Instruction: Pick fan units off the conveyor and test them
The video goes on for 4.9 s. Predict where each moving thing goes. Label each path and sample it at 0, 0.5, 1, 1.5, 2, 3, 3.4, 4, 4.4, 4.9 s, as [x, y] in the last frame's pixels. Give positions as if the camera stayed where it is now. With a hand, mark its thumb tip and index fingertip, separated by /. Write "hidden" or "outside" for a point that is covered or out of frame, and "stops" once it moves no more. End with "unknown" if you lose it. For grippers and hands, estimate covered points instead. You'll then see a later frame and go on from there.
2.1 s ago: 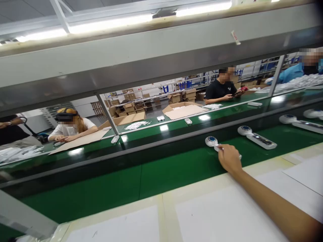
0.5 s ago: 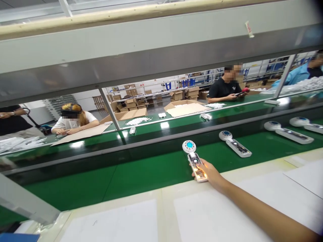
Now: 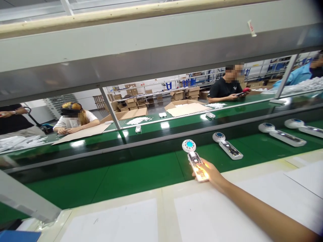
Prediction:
white handheld fan unit: [196, 163] [205, 165] [192, 190] [192, 189] [191, 190] [206, 161] [141, 177] stops
white handheld fan unit: [228, 146] [228, 146] [228, 146] [228, 146] [228, 146] [228, 146] [228, 146] [167, 162] [163, 162] [165, 172]
white handheld fan unit: [282, 135] [282, 135] [282, 135] [282, 135] [282, 135] [282, 135] [282, 135] [282, 135] [216, 152] [232, 172]
right hand: [197, 163]/[193, 162] [194, 169]/[189, 168] [187, 190]/[179, 180] [188, 190]/[180, 182] [188, 191]/[180, 182] [197, 171]/[193, 157] [203, 158]/[200, 155] [231, 148]/[226, 148] [208, 157]/[212, 153] [198, 169]/[197, 166]

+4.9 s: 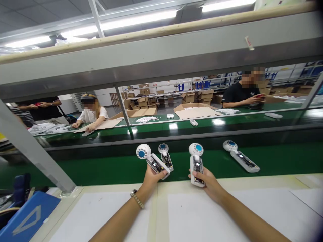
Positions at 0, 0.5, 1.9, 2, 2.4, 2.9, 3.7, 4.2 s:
white handheld fan unit: [153, 161] [171, 182] [175, 182] stops
white handheld fan unit: [197, 165] [191, 181] stops
left hand: [167, 171]/[159, 159] [174, 180]/[172, 173] [179, 185]/[175, 174] [179, 184]/[175, 174] [179, 184]/[175, 174] [178, 187]/[174, 174] [179, 190]/[175, 173] [180, 190]/[176, 174]
right hand: [193, 170]/[194, 168] [190, 175]/[187, 173] [187, 179]/[184, 172] [187, 180]/[185, 172] [186, 180]/[184, 173] [187, 183]/[184, 171] stops

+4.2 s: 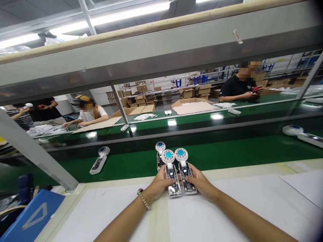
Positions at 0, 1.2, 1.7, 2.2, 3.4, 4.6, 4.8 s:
white handheld fan unit: [172, 173] [172, 157] stops
white handheld fan unit: [186, 172] [187, 152] stops
white handheld fan unit: [160, 155] [160, 155] [138, 157] [133, 157] [173, 168] [175, 170] [175, 171]
white handheld fan unit: [304, 136] [304, 136] [273, 139] hidden [183, 157] [179, 161] [179, 160]
left hand: [178, 181]/[173, 167] [166, 149]/[164, 152] [142, 161]/[135, 163] [138, 159]/[134, 161] [178, 172]/[173, 164] [181, 174]/[176, 164] [182, 176]/[176, 165]
right hand: [184, 176]/[182, 164] [194, 148]/[197, 141] [286, 144]/[291, 145] unknown

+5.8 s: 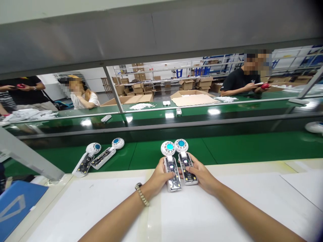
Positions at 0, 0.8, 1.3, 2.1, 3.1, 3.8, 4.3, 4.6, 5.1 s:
white handheld fan unit: [171, 167] [171, 167] [172, 167] [159, 167] [78, 168] stops
white handheld fan unit: [186, 163] [186, 163] [186, 163] [190, 169] [99, 152] stops
left hand: [178, 173]/[172, 159] [178, 174]/[172, 159] [178, 175]/[172, 160] [158, 151]/[164, 159] [207, 236]/[198, 196] outside/[207, 219] outside outside/[198, 222] [165, 184]/[166, 170]
right hand: [186, 167]/[183, 153] [186, 167]/[184, 152] [186, 167]/[184, 152] [190, 148]/[182, 161] [183, 185]/[186, 199] [202, 189]/[198, 191] [199, 195]/[197, 207] [188, 212]/[192, 226] [239, 154]/[230, 155]

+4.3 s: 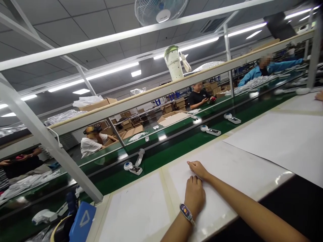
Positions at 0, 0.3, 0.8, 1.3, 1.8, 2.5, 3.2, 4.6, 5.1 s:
white handheld fan unit: [210, 130] [210, 130] [210, 130] [190, 138] [170, 150] [170, 149] [170, 148] stops
left hand: [201, 189]/[201, 181] [195, 186]/[192, 177] [171, 170]/[170, 164] [177, 163]/[180, 158] [168, 160]/[165, 152] [170, 159]/[168, 148] stops
right hand: [186, 162]/[189, 170] [184, 170]/[188, 176] [201, 139]/[200, 142] [191, 143]/[193, 142] [173, 154]/[172, 154] [174, 156]/[172, 157] stops

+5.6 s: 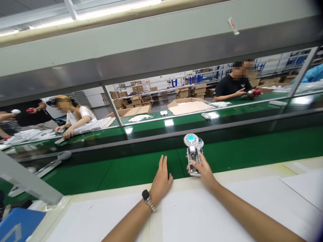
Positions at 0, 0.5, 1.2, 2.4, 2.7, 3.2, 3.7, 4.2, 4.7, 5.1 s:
white handheld fan unit: [193, 155] [201, 153] [194, 151] [170, 150] stops
white handheld fan unit: [200, 145] [200, 145] [176, 156] [185, 159] [181, 171] [177, 179] stops
left hand: [170, 173]/[166, 156] [174, 174]/[172, 162] [174, 174]/[175, 163] [181, 180]/[183, 166] [168, 173]/[172, 157] [168, 171]/[171, 155] [167, 171]/[171, 156] [169, 172]/[171, 156] stops
right hand: [192, 160]/[193, 152] [200, 155]/[200, 149] [196, 156]/[202, 146] [185, 165]/[184, 158] [181, 172]/[180, 168] [178, 180]/[174, 175] [178, 179]/[175, 174] [178, 181]/[176, 176] stops

